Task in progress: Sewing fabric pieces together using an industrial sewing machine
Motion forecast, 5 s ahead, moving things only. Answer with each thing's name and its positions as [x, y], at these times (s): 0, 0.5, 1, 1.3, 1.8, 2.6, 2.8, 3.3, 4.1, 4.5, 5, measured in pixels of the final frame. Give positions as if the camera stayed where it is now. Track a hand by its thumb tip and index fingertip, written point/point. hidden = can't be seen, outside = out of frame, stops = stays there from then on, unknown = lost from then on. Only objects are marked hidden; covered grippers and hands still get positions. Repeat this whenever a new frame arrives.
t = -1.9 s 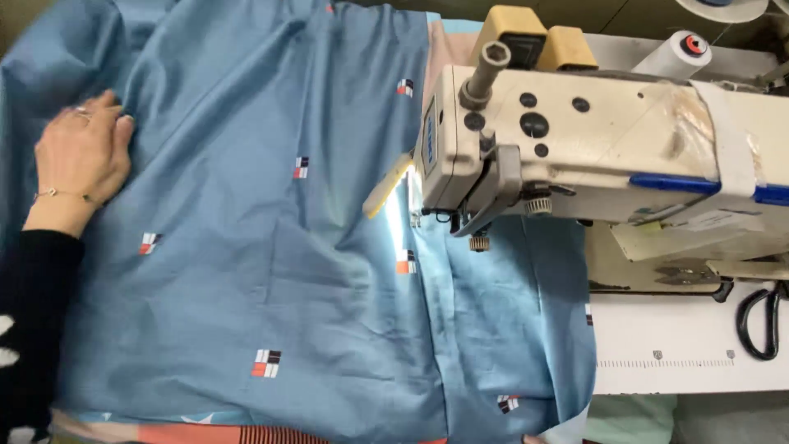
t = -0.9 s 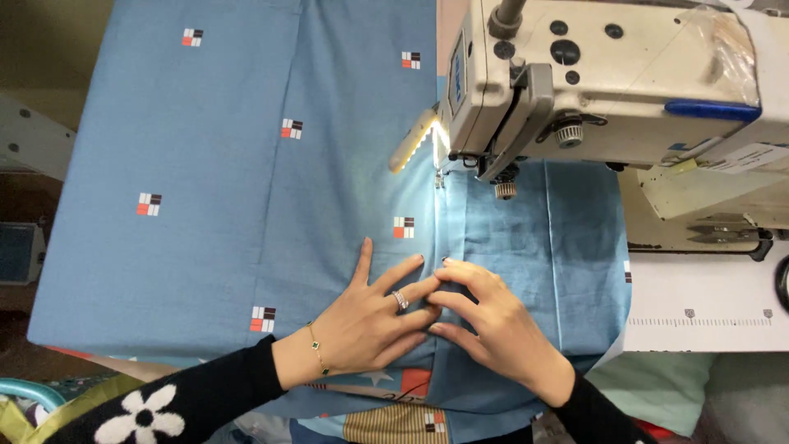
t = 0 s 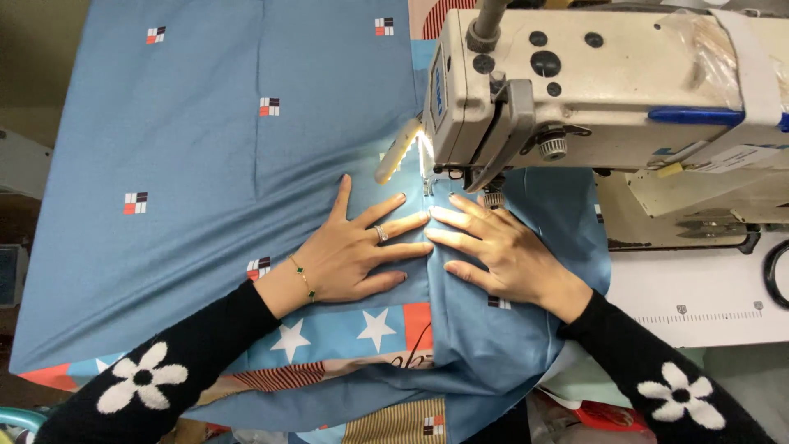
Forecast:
blue patterned fabric cover: [308, 207] [299, 202] [300, 198] [301, 192] [300, 192] [291, 187] [290, 185] [288, 178] [286, 189] stops
left hand: [402, 276]/[430, 249] [423, 316]/[429, 264] [413, 289]/[433, 243] [411, 266]/[431, 223] [425, 289]/[432, 241] [408, 244]/[422, 210] [405, 240]/[421, 206] [400, 245]/[421, 238] [414, 285]/[427, 291] [409, 289]/[409, 288] [412, 297]/[419, 293]
right hand: [447, 266]/[431, 236] [433, 310]/[423, 261] [440, 284]/[433, 234] [441, 264]/[436, 215] [428, 275]/[423, 229] [434, 235]/[437, 192] [432, 226]/[438, 185] [431, 232]/[432, 192] [461, 334]/[465, 323] [459, 296]/[434, 282] [462, 291]/[437, 280]

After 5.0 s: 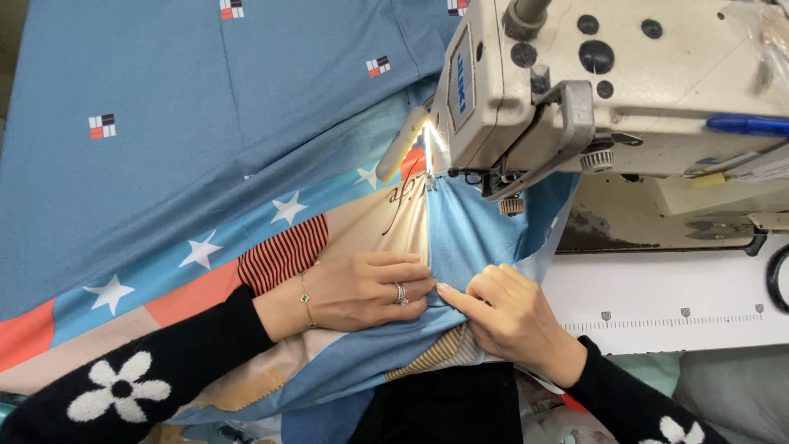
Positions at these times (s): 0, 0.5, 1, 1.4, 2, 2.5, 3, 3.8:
blue patterned fabric cover: [276, 185] [275, 180] [273, 176] [271, 175] [268, 176] [266, 172] stops
left hand: [414, 307]/[422, 301] [403, 275]/[427, 269] [404, 235]/[421, 235] [406, 227]/[417, 223] [405, 215]/[418, 202] [406, 210]/[420, 192] [403, 224]/[418, 204] [415, 242]/[420, 209]
right hand: [468, 299]/[440, 286] [472, 263]/[439, 257] [476, 234]/[441, 225] [479, 216]/[442, 216] [481, 191]/[451, 190] [468, 185]/[456, 191] [458, 214]/[437, 218] [455, 216]/[449, 217]

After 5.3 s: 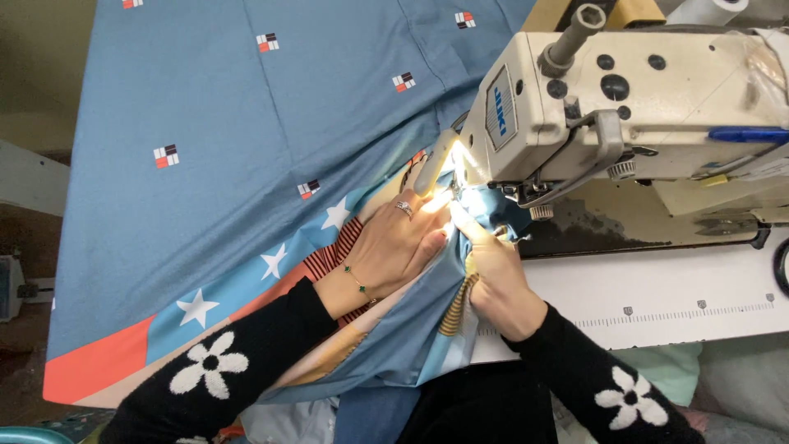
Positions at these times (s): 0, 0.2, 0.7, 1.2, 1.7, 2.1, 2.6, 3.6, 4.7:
blue patterned fabric cover: [302, 197] [298, 197] [295, 200] [295, 202] [298, 200] [306, 192] [313, 184] [323, 187] [329, 223]
left hand: [447, 237]/[444, 207] [455, 245]/[448, 218] [448, 240]/[428, 236] [442, 231]/[415, 232] [447, 241]/[423, 253] [454, 235]/[454, 228] [450, 240]/[458, 232] [449, 225]/[464, 204] [464, 320]/[470, 265]
right hand: [451, 218]/[458, 210] [444, 225]/[460, 204] [451, 220]/[475, 205] [467, 225]/[481, 209] [431, 222]/[465, 196] [531, 252]/[577, 227] [462, 246]/[467, 222] [480, 229]/[473, 207] [574, 374]/[584, 347]

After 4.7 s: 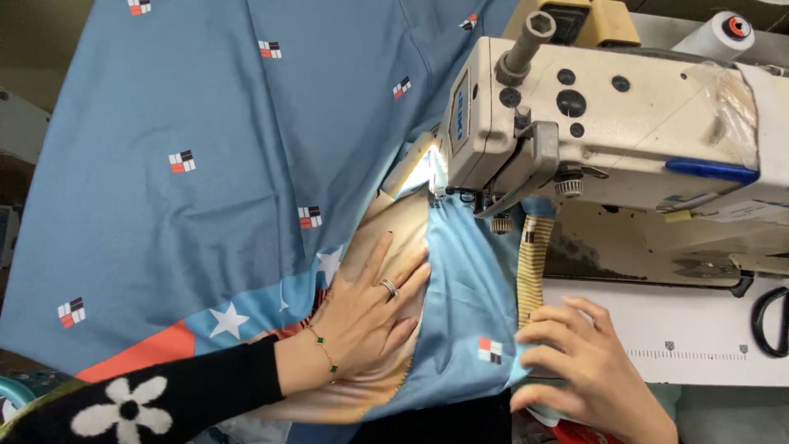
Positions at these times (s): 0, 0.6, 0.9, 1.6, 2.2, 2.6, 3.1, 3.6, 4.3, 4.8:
blue patterned fabric cover: [290, 207] [279, 204] [283, 199] [292, 197] [289, 222] [286, 258] [275, 244] [285, 238] [292, 230] [293, 225]
left hand: [416, 323]/[429, 267] [412, 282]/[427, 230] [418, 291]/[427, 245] [428, 257]/[433, 225] [412, 313]/[427, 281] [412, 347]/[435, 298] [395, 352]/[417, 318] [404, 313]/[428, 283] [412, 258]/[433, 231] [424, 316]/[436, 282]
right hand: [514, 391]/[529, 365] [415, 286]/[432, 234] [419, 288]/[433, 239] [443, 257]/[446, 230] [443, 416]/[444, 395] [601, 412]/[601, 413] [415, 353]/[420, 311] [421, 315]/[424, 268] [440, 258]/[440, 224] [422, 391]/[440, 373]

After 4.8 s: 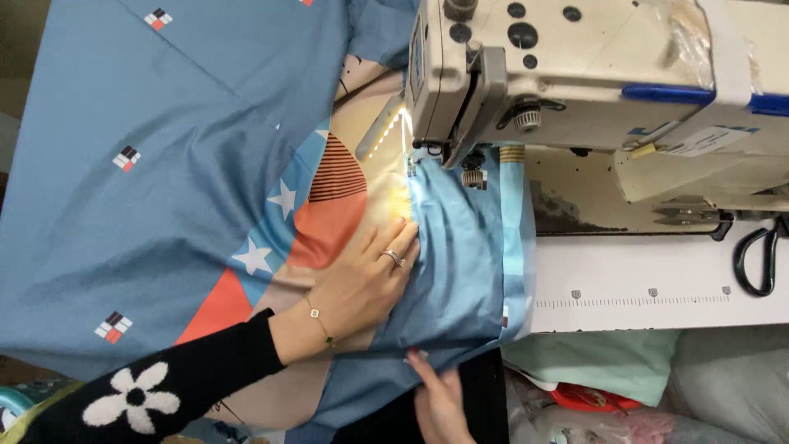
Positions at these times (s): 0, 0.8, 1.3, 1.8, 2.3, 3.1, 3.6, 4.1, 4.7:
blue patterned fabric cover: [274, 200] [276, 224] [276, 208] [277, 208] [281, 200] [286, 196] [286, 183] [283, 181] [284, 176]
left hand: [407, 277]/[417, 243] [403, 310]/[414, 285] [382, 326]/[411, 303] [382, 282]/[410, 260] [383, 250]/[408, 235] [380, 288]/[405, 247] [384, 231]/[404, 196] [388, 218]/[408, 196] [390, 262]/[410, 227]
right hand: [413, 359]/[432, 342] [527, 337]/[523, 326] [418, 320]/[409, 291] [422, 276]/[408, 243] [422, 241]/[407, 217] [414, 293]/[412, 240] [419, 238]/[417, 187] [420, 211]/[417, 170] [418, 261]/[418, 207]

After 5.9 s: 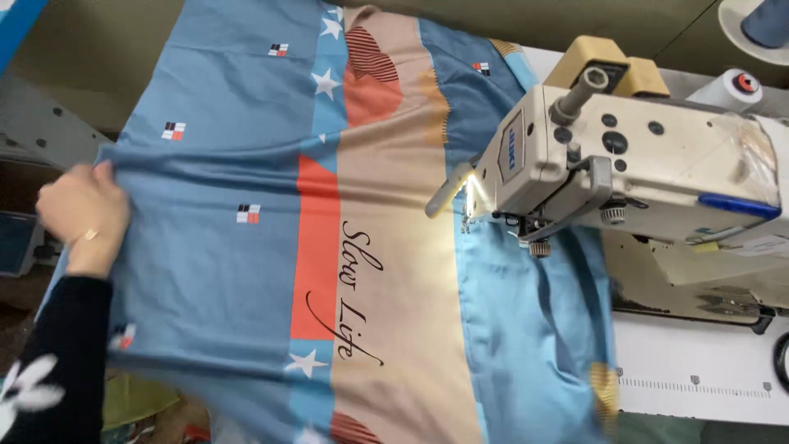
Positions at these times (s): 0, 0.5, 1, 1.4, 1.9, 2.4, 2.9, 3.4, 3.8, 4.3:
blue patterned fabric cover: [351, 234] [343, 235] [342, 250] [361, 256] [365, 249] [364, 234] [364, 226] [363, 220] [359, 214] [361, 211]
left hand: [106, 162]/[98, 182] [271, 106]/[266, 101] [459, 352]/[473, 300] [459, 370]/[477, 317] [447, 371]/[468, 355] [444, 324]/[472, 308] [447, 291]/[472, 274] [446, 335]/[473, 296] [450, 295]/[475, 264] [449, 269]/[472, 241]

